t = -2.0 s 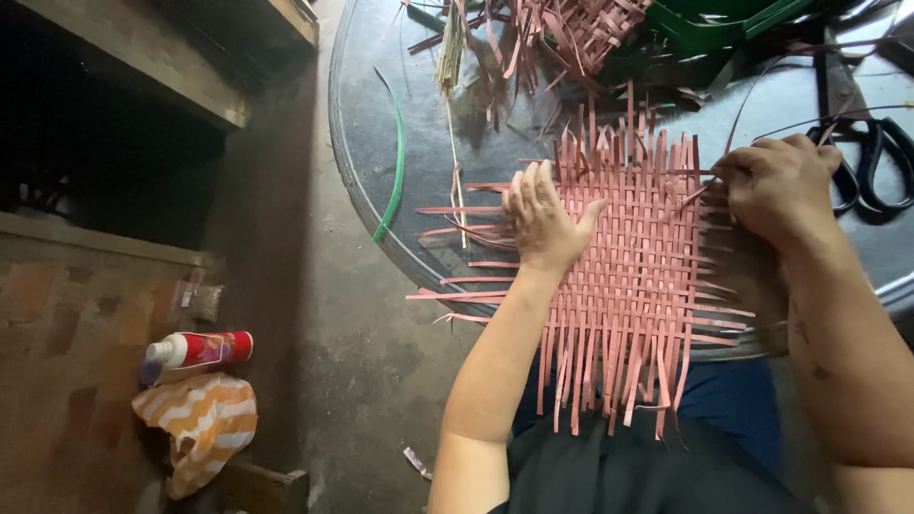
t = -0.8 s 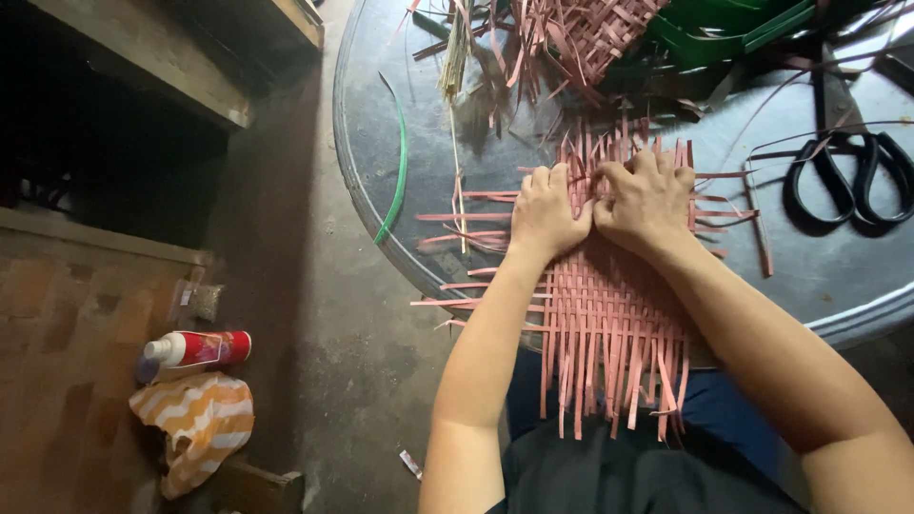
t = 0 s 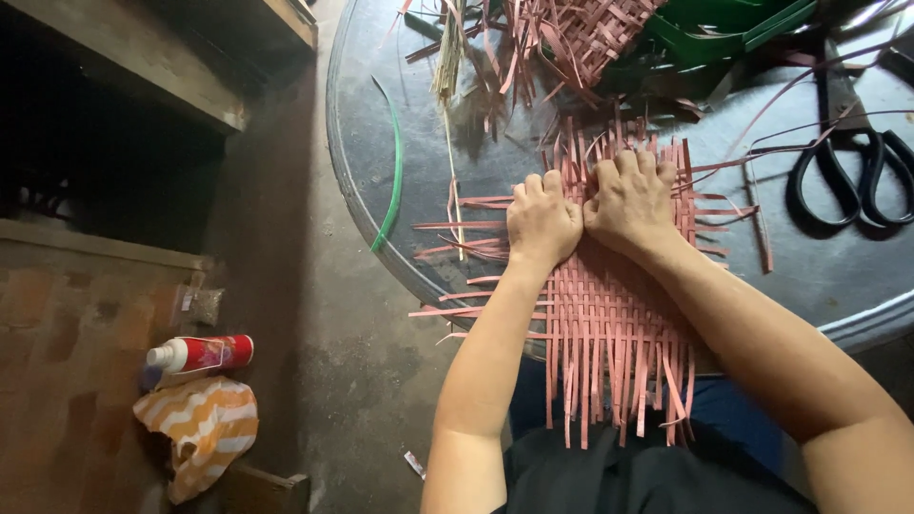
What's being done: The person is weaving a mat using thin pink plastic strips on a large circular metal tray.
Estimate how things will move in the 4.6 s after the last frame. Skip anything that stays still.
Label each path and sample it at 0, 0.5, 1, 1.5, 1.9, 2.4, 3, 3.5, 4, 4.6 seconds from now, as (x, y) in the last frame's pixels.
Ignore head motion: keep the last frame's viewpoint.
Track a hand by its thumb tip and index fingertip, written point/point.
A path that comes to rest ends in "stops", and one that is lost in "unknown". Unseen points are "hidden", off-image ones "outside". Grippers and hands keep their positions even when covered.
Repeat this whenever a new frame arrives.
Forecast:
left hand: (567, 207)/(554, 189) (567, 208)/(557, 196) (567, 207)/(561, 194) (595, 200)/(591, 184) (593, 203)/(590, 187) (594, 200)/(587, 192) (598, 203)/(594, 185) (599, 203)/(593, 190) (593, 210)/(590, 202) (628, 204)/(627, 186)
right hand: (599, 205)/(604, 180) (596, 205)/(606, 184) (612, 215)/(634, 179) (607, 214)/(636, 181) (620, 202)/(634, 179) (621, 206)/(632, 176) (623, 206)/(636, 178) (624, 208)/(636, 183) (640, 208)/(653, 172) (639, 225)/(670, 182)

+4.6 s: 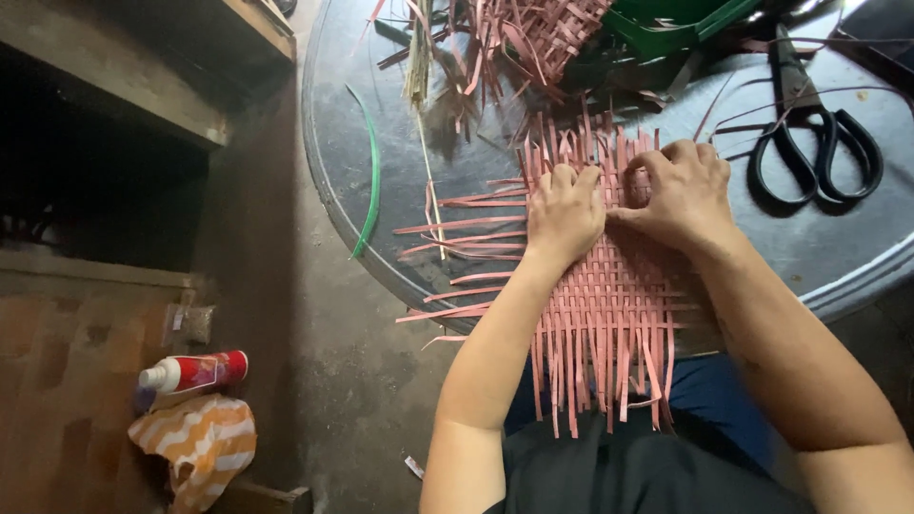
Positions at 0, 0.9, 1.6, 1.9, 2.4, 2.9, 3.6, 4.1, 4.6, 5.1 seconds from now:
left hand: (596, 196)/(594, 178) (597, 197)/(595, 177) (597, 197)/(592, 180) (615, 201)/(612, 175) (640, 211)/(625, 174) (635, 210)/(617, 171) (644, 207)/(619, 174) (645, 205)/(613, 176) (574, 177)/(585, 164) (492, 189)/(508, 159)
right hand: (608, 215)/(634, 171) (610, 206)/(632, 175) (620, 212)/(642, 166) (634, 212)/(661, 173) (705, 168)/(693, 159) (699, 168)/(690, 169) (694, 172)/(665, 174) (688, 167)/(663, 175) (627, 195)/(617, 173) (585, 227)/(605, 177)

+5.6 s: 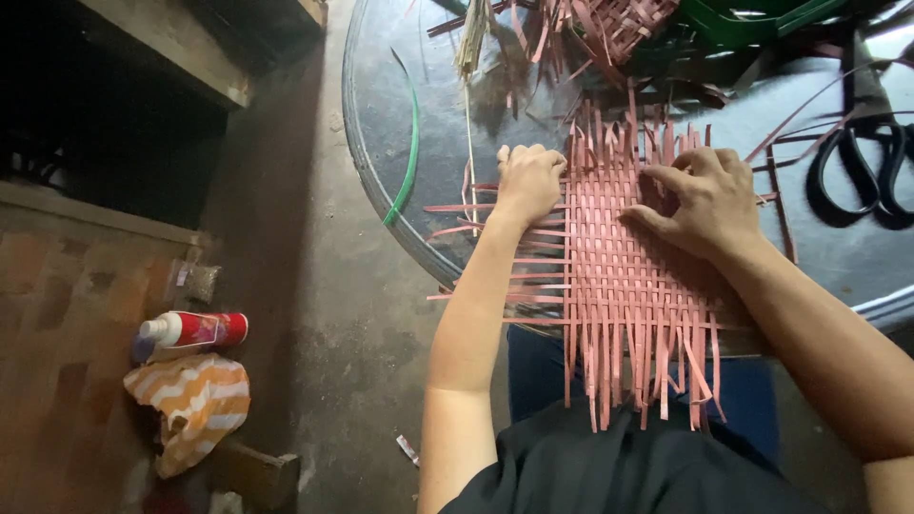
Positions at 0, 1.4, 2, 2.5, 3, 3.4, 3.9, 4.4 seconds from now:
pink woven mat: (638, 247) (636, 248) (639, 246) (639, 247) (638, 246) (639, 247) (589, 246) (575, 254)
left hand: (556, 163)/(565, 172) (627, 200)/(615, 174) (621, 201)/(597, 172) (623, 197)/(598, 176) (543, 177)/(538, 160) (635, 318)/(615, 268) (563, 311)/(560, 258) (596, 262)/(574, 201)
right hand: (629, 216)/(643, 169) (643, 214)/(651, 173) (641, 196)/(647, 169) (641, 195)/(649, 171) (635, 194)/(646, 165) (787, 142)/(793, 118) (737, 216)/(730, 196) (687, 206)/(683, 196)

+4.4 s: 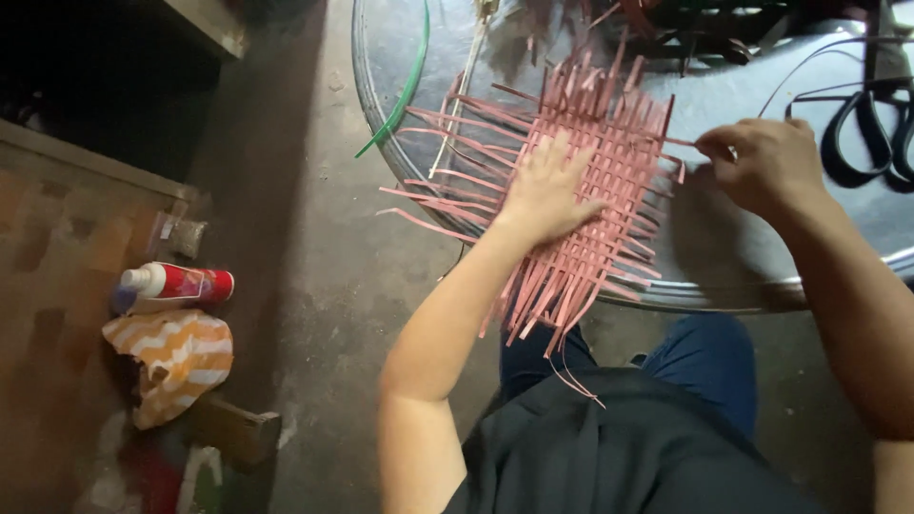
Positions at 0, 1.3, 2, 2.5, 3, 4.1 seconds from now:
pink woven mat: (587, 200) (634, 247) (637, 241) (642, 242) (639, 232) (670, 219)
left hand: (611, 203)/(592, 142) (673, 281)/(684, 202) (674, 277)/(681, 199) (698, 247)/(674, 163) (653, 208)/(633, 134) (645, 169)/(638, 119)
right hand: (703, 155)/(700, 146) (623, 141)/(637, 140) (618, 133)/(627, 137) (741, 149)/(744, 144) (680, 200)/(688, 167) (662, 158)/(689, 132)

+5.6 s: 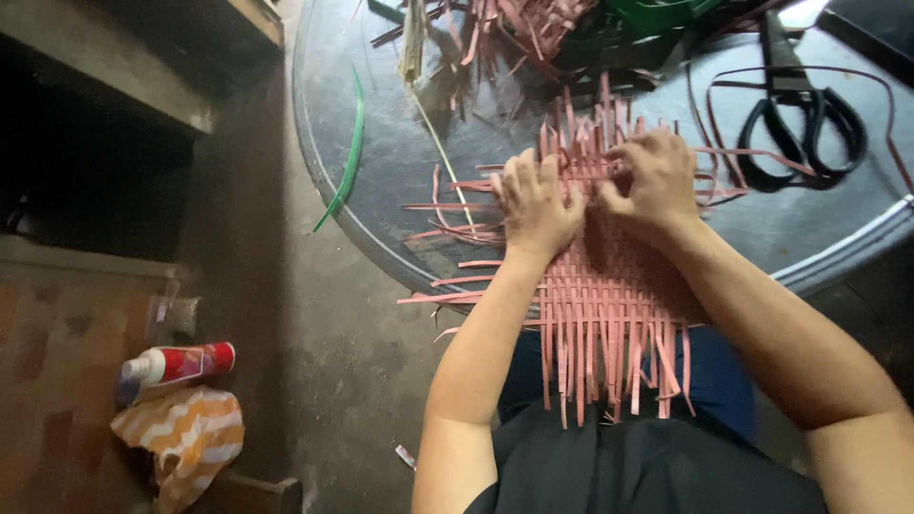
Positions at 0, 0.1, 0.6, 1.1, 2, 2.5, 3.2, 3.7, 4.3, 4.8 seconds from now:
left hand: (571, 190)/(552, 162) (571, 190)/(550, 161) (537, 173)/(539, 152) (535, 168)/(536, 173) (512, 176)/(512, 178) (506, 179)/(507, 181) (580, 190)/(585, 176) (607, 182)/(599, 172) (610, 185)/(595, 173) (572, 191)/(558, 167)
right hand: (605, 187)/(610, 159) (667, 143)/(665, 125) (580, 249)/(586, 181) (574, 250)/(583, 177) (574, 248)/(583, 177) (573, 251)/(582, 177) (647, 190)/(650, 154) (629, 190)/(653, 155) (626, 182)/(651, 165) (626, 182)/(653, 173)

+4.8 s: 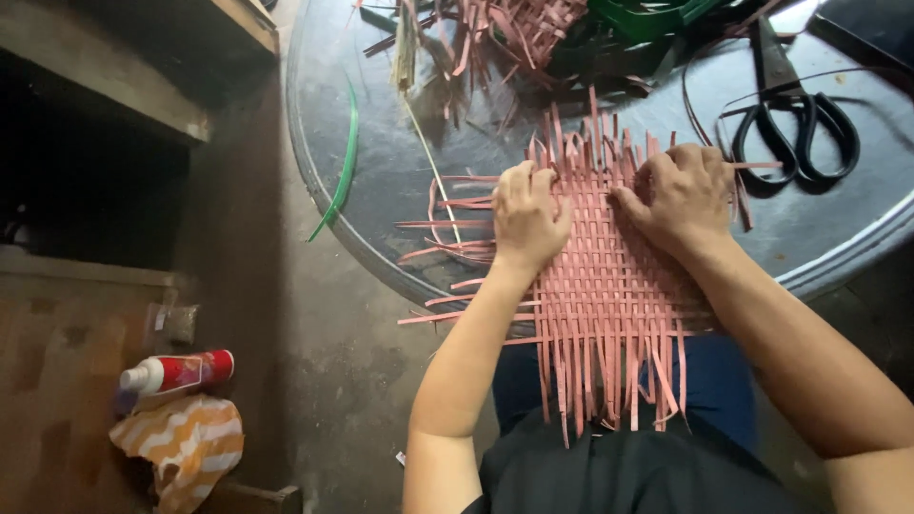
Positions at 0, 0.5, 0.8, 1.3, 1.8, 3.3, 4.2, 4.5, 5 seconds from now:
left hand: (566, 202)/(552, 178) (575, 202)/(542, 171) (573, 199)/(546, 173) (569, 205)/(532, 177) (561, 204)/(521, 171) (541, 189)/(527, 183) (536, 191)/(527, 187) (539, 186)/(527, 190) (566, 201)/(565, 197)
right hand: (620, 192)/(647, 183) (619, 194)/(652, 186) (610, 198)/(648, 162) (586, 191)/(589, 181) (586, 196)/(591, 182) (558, 210)/(568, 186) (553, 211)/(561, 188) (554, 212)/(561, 186) (572, 221)/(609, 184)

